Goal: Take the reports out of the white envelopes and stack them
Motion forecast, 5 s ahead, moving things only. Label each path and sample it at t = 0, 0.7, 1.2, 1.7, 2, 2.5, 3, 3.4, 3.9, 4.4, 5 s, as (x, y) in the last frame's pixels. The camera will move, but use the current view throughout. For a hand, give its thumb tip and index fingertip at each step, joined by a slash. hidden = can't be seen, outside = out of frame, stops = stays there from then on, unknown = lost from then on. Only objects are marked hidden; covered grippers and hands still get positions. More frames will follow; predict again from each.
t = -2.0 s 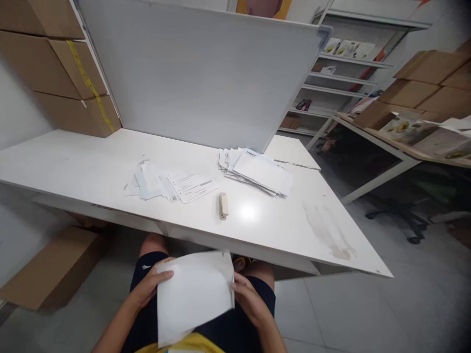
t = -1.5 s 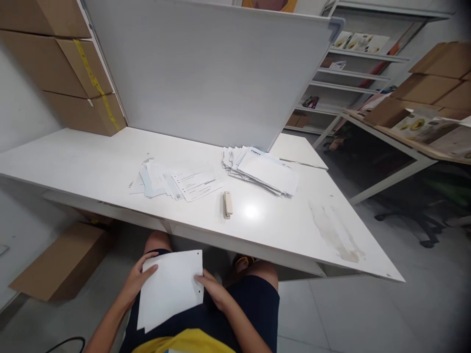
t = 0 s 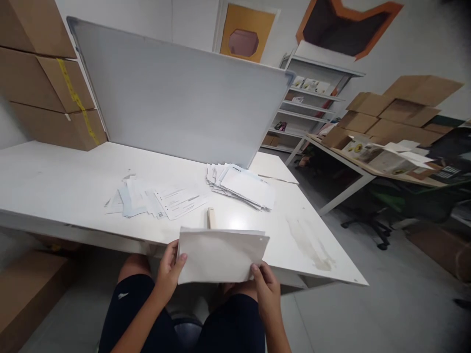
white hole-punched paper set: (221, 256) (235, 264) (236, 262) (241, 259) (237, 258) (238, 251) (239, 261) (206, 302) (284, 227) (246, 188) (249, 189)
printed hole-punched form set: (183, 202) (183, 202) (183, 202) (183, 202) (183, 202) (183, 202) (183, 202) (183, 202) (183, 202) (184, 205) (196, 207)
cream stapler: (212, 218) (212, 218) (212, 218) (212, 218) (211, 219) (212, 225) (211, 226) (212, 230) stops
left hand: (187, 253)/(185, 244) (212, 254)/(212, 260) (210, 251)/(215, 256) (213, 255)/(214, 259) (212, 253)/(213, 254) (215, 249)/(216, 250) (211, 256)/(214, 254) (186, 292)/(187, 286) (179, 217)/(177, 209) (181, 222)/(176, 208) (173, 220)/(179, 215)
right hand: (253, 264)/(248, 262) (270, 267)/(272, 259) (270, 264)/(272, 258) (219, 245)/(215, 226) (215, 246)/(209, 228) (216, 249)/(210, 238) (219, 252)/(210, 238) (233, 329)/(214, 310) (288, 259)/(286, 245) (228, 199)/(229, 190) (216, 199)/(216, 194)

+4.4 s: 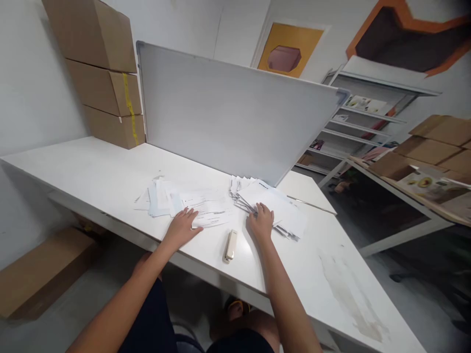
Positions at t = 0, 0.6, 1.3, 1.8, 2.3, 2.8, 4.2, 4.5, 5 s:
printed hole-punched form set: (206, 212) (218, 215) (224, 203) (217, 209) stops
left hand: (200, 228)/(198, 213) (194, 225)/(200, 221) (194, 220)/(189, 199) (183, 215)/(185, 196) (193, 214)/(194, 210) (191, 212)/(190, 218) (191, 223)/(198, 210) stops
right hand: (252, 214)/(254, 205) (240, 212)/(239, 206) (244, 212)/(244, 206) (236, 215)/(235, 209) (239, 215)/(238, 212) stops

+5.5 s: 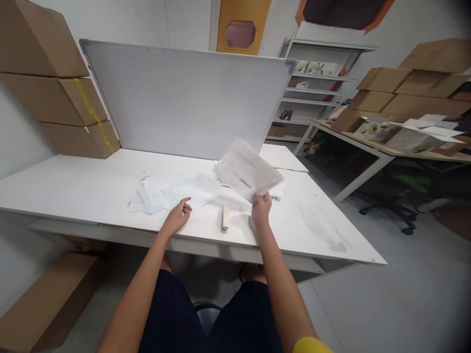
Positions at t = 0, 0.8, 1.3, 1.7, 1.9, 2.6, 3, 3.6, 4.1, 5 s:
printed hole-punched form set: (248, 171) (261, 246) (264, 254) (263, 264) (252, 254) (254, 248) (255, 248) (275, 212) (254, 176) (262, 177)
cream stapler: (225, 219) hidden hidden hidden hidden hidden hidden hidden (230, 227) hidden
left hand: (187, 212)/(190, 198) (232, 214)/(235, 209) (234, 213)/(236, 208) (235, 214)/(237, 209) (233, 213)/(237, 208) (235, 217)/(236, 208) (235, 217)/(237, 205) (238, 224)/(235, 204) (238, 237)/(238, 209) (238, 235)/(232, 209)
right hand: (254, 194)/(251, 187) (289, 263)/(289, 252) (291, 268)/(289, 255) (289, 270)/(286, 257) (279, 261)/(274, 249) (283, 258)/(283, 241) (284, 257)/(285, 241) (297, 226)/(308, 210) (256, 182)/(274, 175) (182, 205)/(184, 195)

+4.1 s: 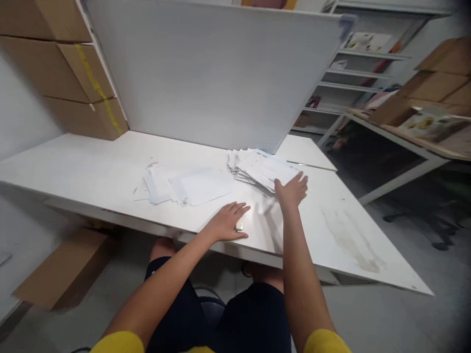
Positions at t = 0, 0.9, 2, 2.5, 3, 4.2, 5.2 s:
printed hole-punched form set: (275, 173) (291, 174) stops
white report with black logo: (207, 185) (210, 184) (213, 183) (234, 177) (232, 188) (243, 179) (261, 264)
cream stapler: (239, 226) hidden (238, 219) (230, 219) (230, 216) (230, 216) (233, 211)
left hand: (249, 239)/(251, 208) (248, 236)/(244, 207) (246, 232)/(241, 205) (233, 218)/(232, 202) (211, 196)/(208, 191) (219, 182)/(217, 178) (239, 207)/(242, 197)
right hand: (274, 179)/(297, 171) (189, 197)/(191, 187) (194, 197)/(193, 185) (260, 186)/(260, 181) (273, 197)/(257, 190) (266, 192)/(266, 188) (297, 288)/(291, 272)

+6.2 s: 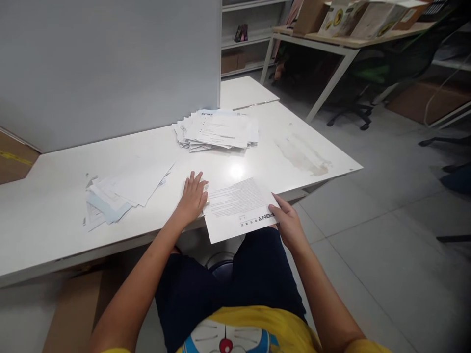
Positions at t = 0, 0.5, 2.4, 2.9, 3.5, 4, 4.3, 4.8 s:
white report with black logo: (239, 210) (246, 171) (221, 126) stops
plain white paper set: (145, 183) (145, 183) (141, 159) (194, 162) (192, 164) (192, 163) (193, 164) (188, 166)
left hand: (207, 192)/(210, 185) (200, 190)/(197, 172) (179, 186)/(181, 180) (178, 185)/(174, 176) (172, 182)/(169, 180) (174, 185)/(172, 180) (174, 186)/(172, 179) (170, 183)/(167, 179)
right hand: (269, 205)/(268, 193) (275, 171)/(280, 157) (169, 158)/(169, 151) (222, 168)/(222, 164) (222, 163)/(220, 166) stops

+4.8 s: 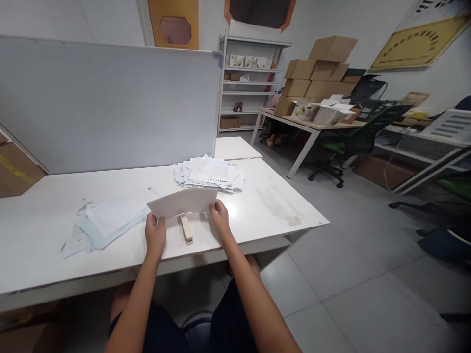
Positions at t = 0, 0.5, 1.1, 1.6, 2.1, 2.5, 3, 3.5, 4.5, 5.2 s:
plain white paper set: (183, 202) (184, 205) (186, 206) (208, 235) (219, 258) (220, 254) (218, 240) (228, 185) (210, 182) (210, 182)
white and pale blue paper set: (121, 214) (121, 214) (121, 214) (121, 214) (121, 214) (121, 214) (121, 214) (121, 214) (136, 210) (136, 212)
left hand: (164, 217)/(162, 212) (160, 217)/(160, 216) (163, 217)/(163, 216) (163, 219)/(165, 213) (194, 230)/(200, 220) (196, 230)/(201, 220) (198, 233)/(203, 221) (197, 236)/(191, 212) (201, 243)/(187, 213) (200, 243)/(188, 215)
right hand: (210, 205)/(208, 205) (212, 206)/(210, 206) (212, 209)/(209, 207) (234, 236)/(233, 235) (248, 258)/(245, 246) (251, 251)/(251, 244) (247, 243)/(246, 234) (250, 194)/(251, 186) (126, 228)/(128, 214) (121, 236)/(126, 225)

